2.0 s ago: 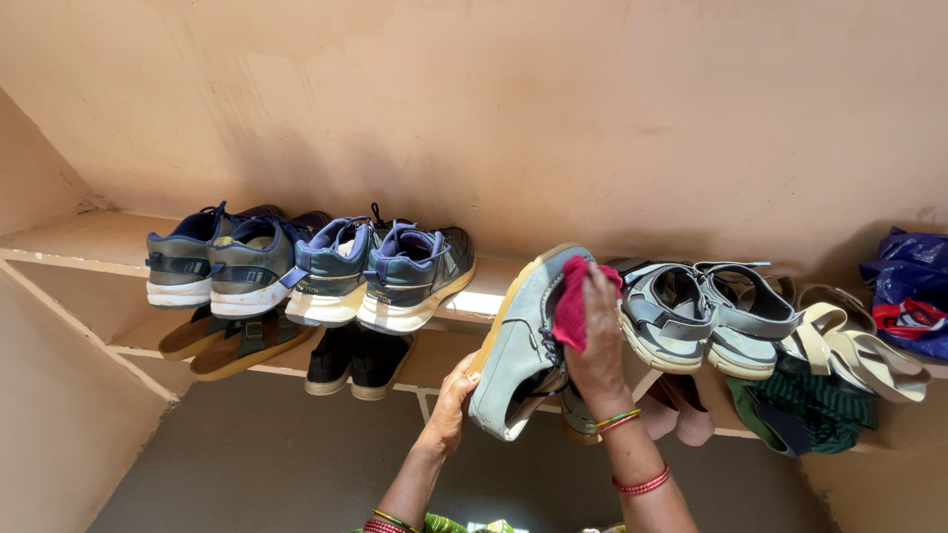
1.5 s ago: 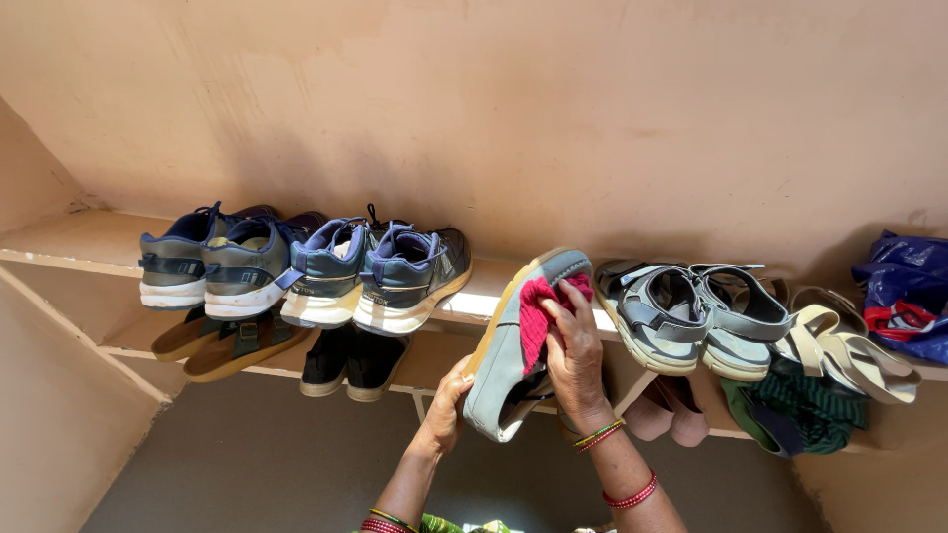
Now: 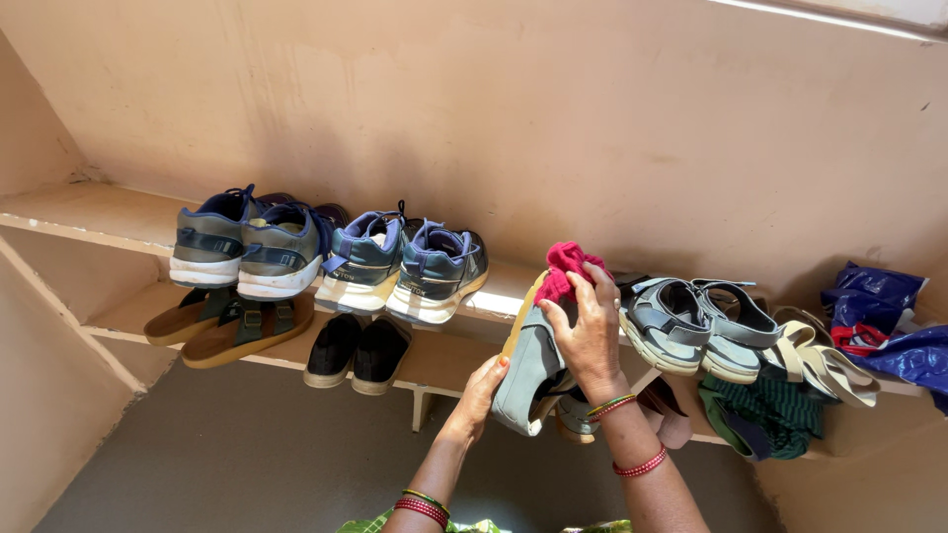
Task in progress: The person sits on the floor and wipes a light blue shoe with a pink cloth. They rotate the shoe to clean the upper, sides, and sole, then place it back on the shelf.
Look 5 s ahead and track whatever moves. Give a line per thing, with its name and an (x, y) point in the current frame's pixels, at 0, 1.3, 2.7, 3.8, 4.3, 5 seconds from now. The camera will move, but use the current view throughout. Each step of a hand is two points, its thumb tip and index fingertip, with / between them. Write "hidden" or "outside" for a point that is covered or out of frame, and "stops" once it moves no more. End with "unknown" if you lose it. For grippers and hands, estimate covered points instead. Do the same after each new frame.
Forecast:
light blue lace-up shoe: (541, 348) (534, 336) (537, 338) (523, 324) (524, 331) (512, 336)
pink cloth: (566, 272) (559, 273) (535, 282) (564, 304) (557, 347) (531, 350)
left hand: (505, 357)/(523, 355) (490, 351)/(512, 352) (496, 350)/(518, 351) (479, 345)/(513, 350) (515, 374)/(497, 334) (492, 353)/(509, 352)
right hand: (554, 300)/(573, 277) (575, 284)/(569, 267) (541, 300)/(541, 280) (566, 315)/(566, 310) (555, 356)/(551, 347) (535, 373)/(542, 344)

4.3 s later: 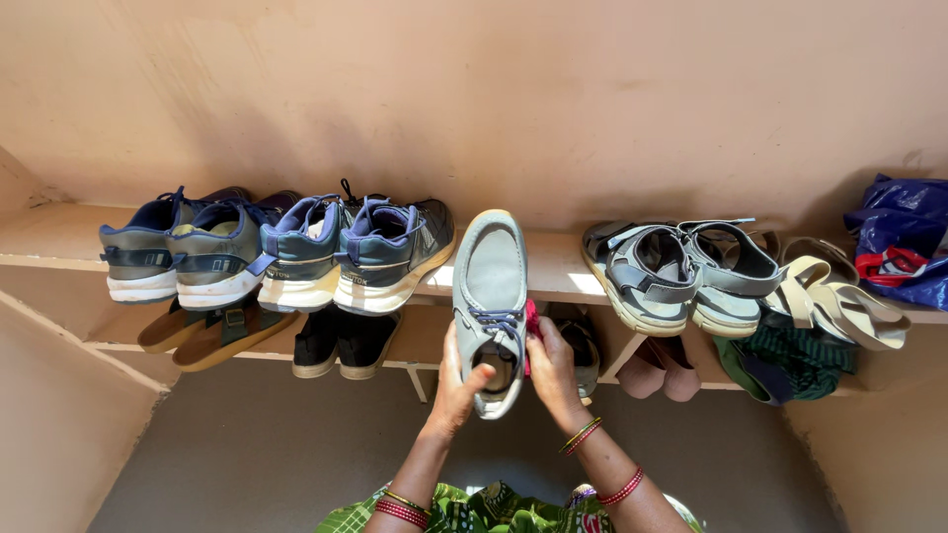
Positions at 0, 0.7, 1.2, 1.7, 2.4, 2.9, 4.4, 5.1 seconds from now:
pink cloth: (532, 326) (487, 342) (464, 241) (457, 284) (485, 315) (488, 362) (475, 345) (487, 336)
left hand: (482, 365)/(465, 319) (468, 338)/(487, 334) (471, 341)/(492, 339) (474, 342)/(494, 340) (476, 347)/(496, 345) (478, 349)/(500, 351) (480, 336)/(506, 333) (470, 329)/(505, 322)
right hand: (529, 336)/(526, 326) (495, 365)/(496, 334) (483, 246)/(464, 224) (475, 319)/(438, 294) (496, 346)/(480, 323) (483, 391)/(466, 376) (486, 379)/(470, 353) (490, 380)/(488, 345)

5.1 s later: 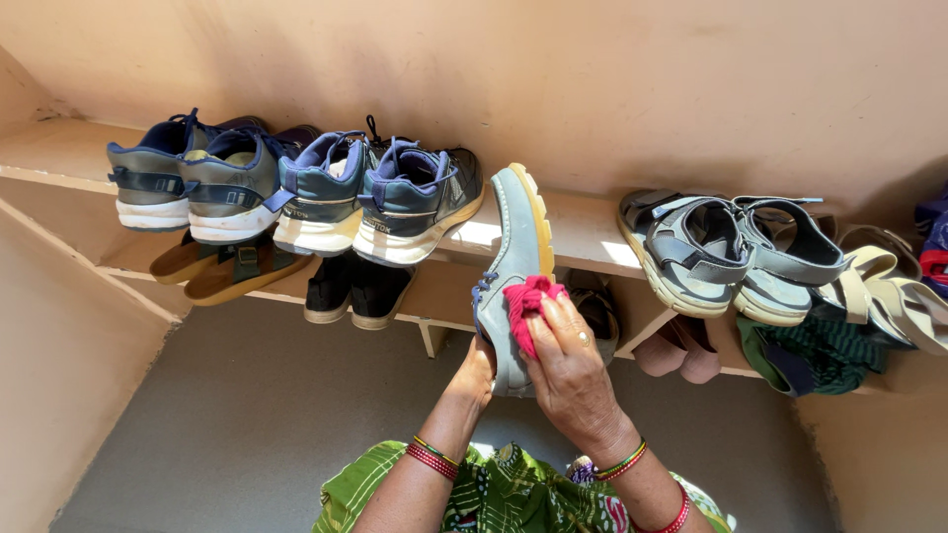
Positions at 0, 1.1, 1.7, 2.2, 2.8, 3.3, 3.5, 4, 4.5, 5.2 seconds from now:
light blue lace-up shoe: (517, 280) (537, 275) (551, 271) (533, 271) (539, 270) (547, 268) (540, 272) (549, 266) (563, 257) (562, 288)
pink cloth: (530, 305) (524, 329) (553, 338) (527, 364) (532, 312) (538, 291) (536, 319) (555, 336) (584, 329) (610, 325)
left hand: (503, 295)/(541, 292) (518, 309)/(546, 305) (521, 312)/(549, 311) (504, 303)/(541, 300) (508, 304)/(537, 300) (518, 303)/(548, 295) (518, 309)/(547, 298) (521, 308)/(548, 306) (524, 311)/(549, 288) (533, 337)/(525, 293)
right hand: (529, 353)/(531, 315) (500, 391)/(512, 346) (533, 392)/(544, 344) (522, 402)/(511, 383) (536, 343)/(539, 314) (514, 336)/(535, 288) (505, 369)/(532, 316) (532, 382)/(555, 324) (558, 371)/(584, 328) (615, 330)/(615, 326)

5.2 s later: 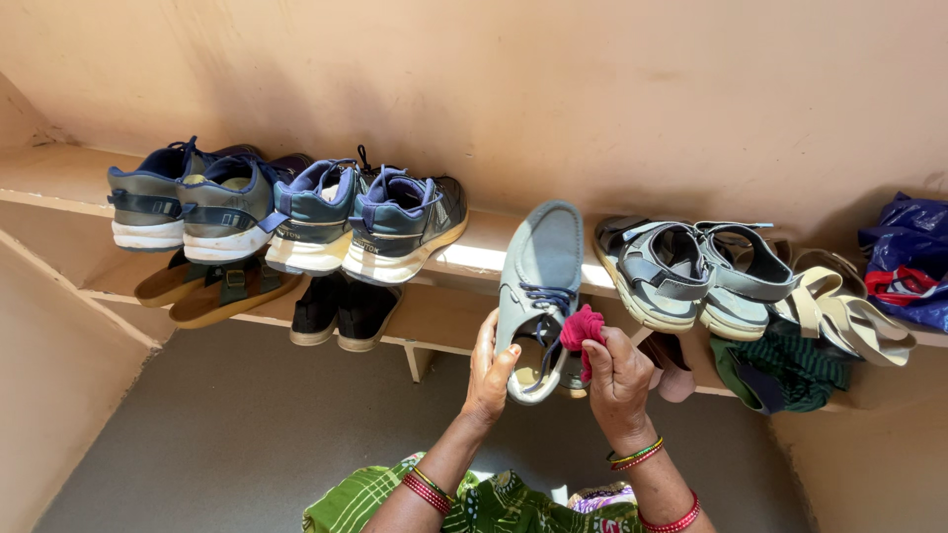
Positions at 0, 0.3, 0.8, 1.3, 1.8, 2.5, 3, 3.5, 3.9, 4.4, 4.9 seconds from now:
pink cloth: (582, 332) (574, 338) (540, 258) (535, 239) (546, 220) (523, 233) (584, 251) (528, 214) (560, 203) (587, 232) (584, 267)
left hand: (514, 346)/(506, 307) (522, 345)/(505, 310) (535, 347)/(502, 311) stops
right hand: (587, 336)/(588, 333) (582, 344)/(590, 329) (542, 278)/(539, 262) (551, 251)/(538, 235) (552, 249)/(537, 233) (521, 259)/(510, 249) (576, 196)/(578, 205) (525, 240)/(531, 229) (549, 214)/(558, 200) (561, 243)/(597, 220) (564, 276)/(596, 276)

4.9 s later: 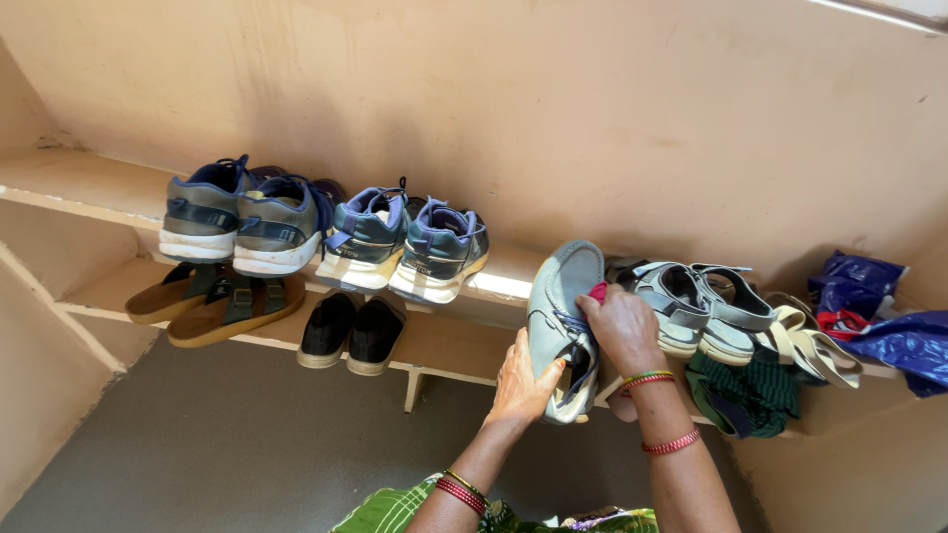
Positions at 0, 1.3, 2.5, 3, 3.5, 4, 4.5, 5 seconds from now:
light blue lace-up shoe: (564, 329) (561, 330) (566, 326) (548, 332) (543, 335) (535, 331) (546, 334) (549, 337)
pink cloth: (598, 293) (581, 243) (606, 340) (600, 337) (594, 340) (655, 347) (617, 332) (570, 261)
left hand: (561, 363)/(519, 327) (559, 363)/(520, 325) (553, 356)/(531, 326) (526, 354)/(554, 356) (514, 348)/(549, 348) (499, 337)/(540, 333) (515, 345)/(551, 343) (520, 347)/(549, 346)
right hand: (582, 299)/(606, 301) (566, 284)/(569, 258) (578, 369)/(604, 334) (584, 361)/(595, 333) (590, 363)/(596, 345) (660, 348)/(672, 329) (625, 335)/(629, 310) (589, 264)/(583, 243)

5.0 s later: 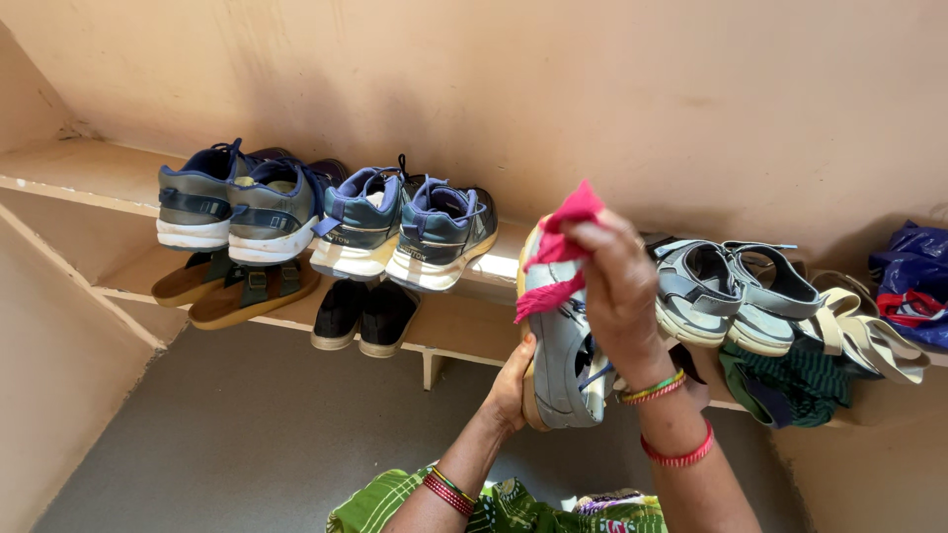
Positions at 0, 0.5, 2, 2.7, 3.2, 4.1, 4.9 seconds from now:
light blue lace-up shoe: (560, 326) (560, 326) (562, 316) (562, 318) (562, 306) (563, 313) (562, 317)
pink cloth: (563, 249) (569, 305) (572, 329) (571, 319) (562, 366) (556, 313) (594, 284)
left hand: (528, 337)/(561, 335) (544, 348)/(549, 318) (522, 333)/(557, 325) (533, 340)/(553, 319) (519, 330)/(564, 337) (536, 336)/(550, 312) (539, 332)/(549, 309)
right hand: (587, 251)/(576, 228) (549, 340)/(546, 319) (545, 367)/(544, 341) (565, 343)/(563, 325) (538, 400)/(533, 383) (553, 360)/(549, 320) (564, 332)/(587, 288)

